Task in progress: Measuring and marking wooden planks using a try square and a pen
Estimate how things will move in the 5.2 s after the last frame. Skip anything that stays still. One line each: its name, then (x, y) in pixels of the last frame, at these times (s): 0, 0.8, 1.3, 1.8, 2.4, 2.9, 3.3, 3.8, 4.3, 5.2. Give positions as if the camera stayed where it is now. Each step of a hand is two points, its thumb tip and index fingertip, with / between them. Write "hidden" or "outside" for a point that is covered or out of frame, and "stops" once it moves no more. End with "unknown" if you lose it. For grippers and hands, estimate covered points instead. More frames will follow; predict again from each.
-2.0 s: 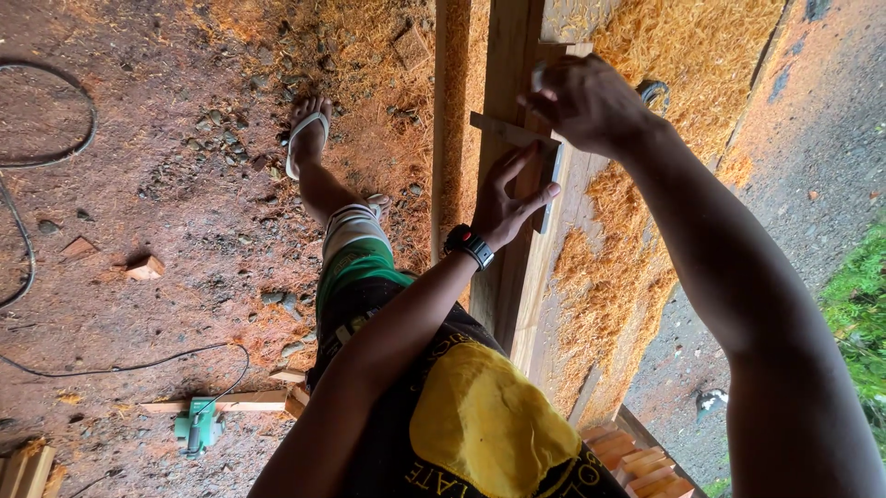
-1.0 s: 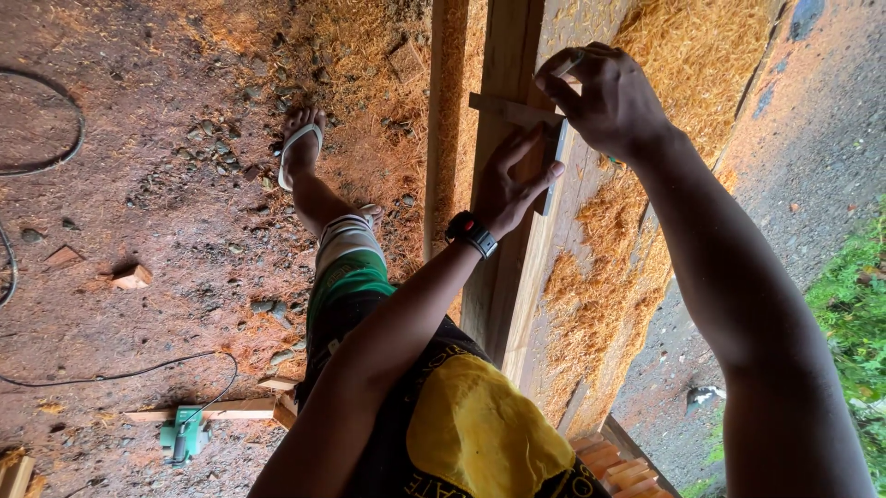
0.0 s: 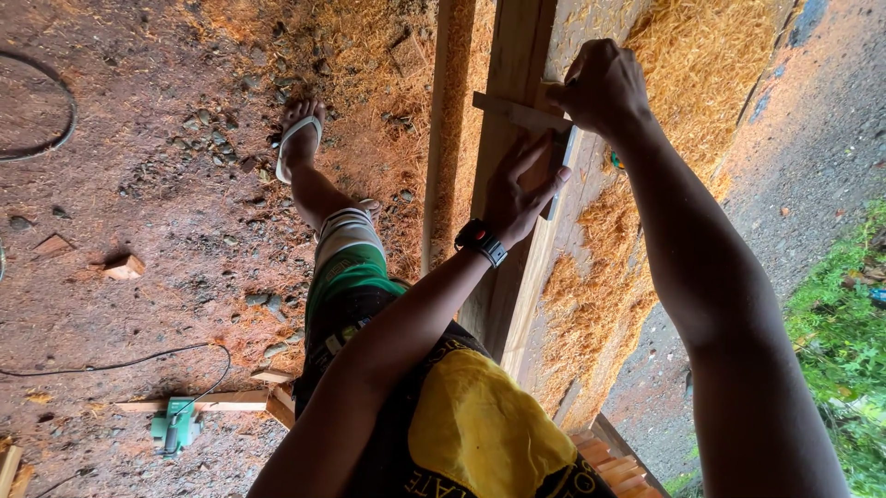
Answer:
white pen: (556, 82) (587, 54) (549, 69) (547, 73) (546, 75) (545, 78) (544, 79) (539, 93) (541, 88) (597, 43)
right hand: (553, 93)/(569, 87) (554, 56)/(548, 67) (532, 90)/(543, 86) (533, 93)/(546, 85) (533, 92)/(548, 88) (533, 95)/(543, 91) (533, 96)/(548, 95) (528, 105)/(547, 99) (530, 103)/(541, 93) (565, 53)/(568, 65)

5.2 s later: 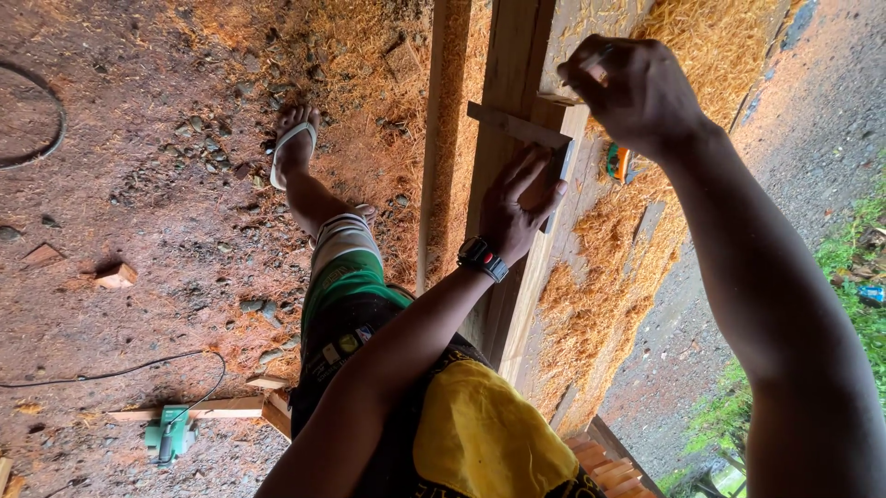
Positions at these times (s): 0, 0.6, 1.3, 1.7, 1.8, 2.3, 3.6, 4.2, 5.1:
metal try square: (541, 136) (544, 120) (544, 115) (541, 117) (541, 116) (548, 119) (537, 160) (541, 133) (538, 129)
white pen: (592, 61) (586, 74) (567, 77) (560, 83) (555, 85) (572, 65) (559, 86) (566, 82) (556, 86)
left hand: (562, 188)/(550, 158) (568, 169)/(553, 140) (567, 168)/(554, 139) (567, 168)/(554, 139) (567, 168)/(555, 138) (568, 174)/(552, 143) (556, 212)/(543, 185) (564, 185)/(548, 157) (563, 181)/(546, 152)
right hand: (562, 71)/(565, 81) (557, 80)/(560, 90) (538, 91)/(556, 98) (536, 95)/(553, 96) (535, 98)/(549, 94) (551, 78)/(569, 78) (533, 103)/(551, 99) (538, 95)/(555, 106) (533, 100)/(549, 100)

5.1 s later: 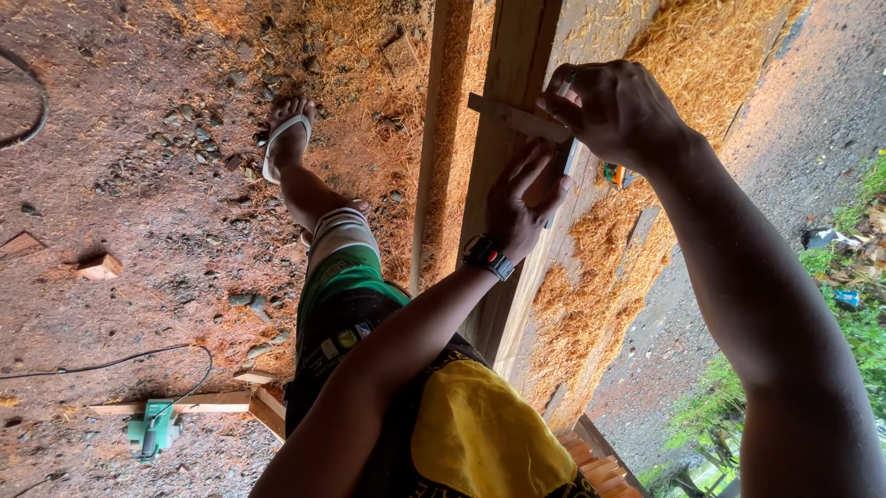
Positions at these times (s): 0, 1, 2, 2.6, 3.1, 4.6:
metal try square: (543, 129) (542, 127) (543, 128) (544, 129) (540, 128) (344, 199)
white pen: (563, 86) (556, 92) (554, 96) (554, 95) (548, 100) (419, 486)
left hand: (566, 181)/(550, 151) (566, 181)/(552, 151) (566, 180)/(553, 151) (567, 182)/(554, 150) (569, 178)/(556, 145) (364, 185)/(337, 193)
right hand: (540, 99)/(555, 100) (534, 102)/(549, 95) (535, 104)/(547, 95) (536, 104)/(550, 93) (538, 112)/(549, 110) (416, 484)/(419, 478)

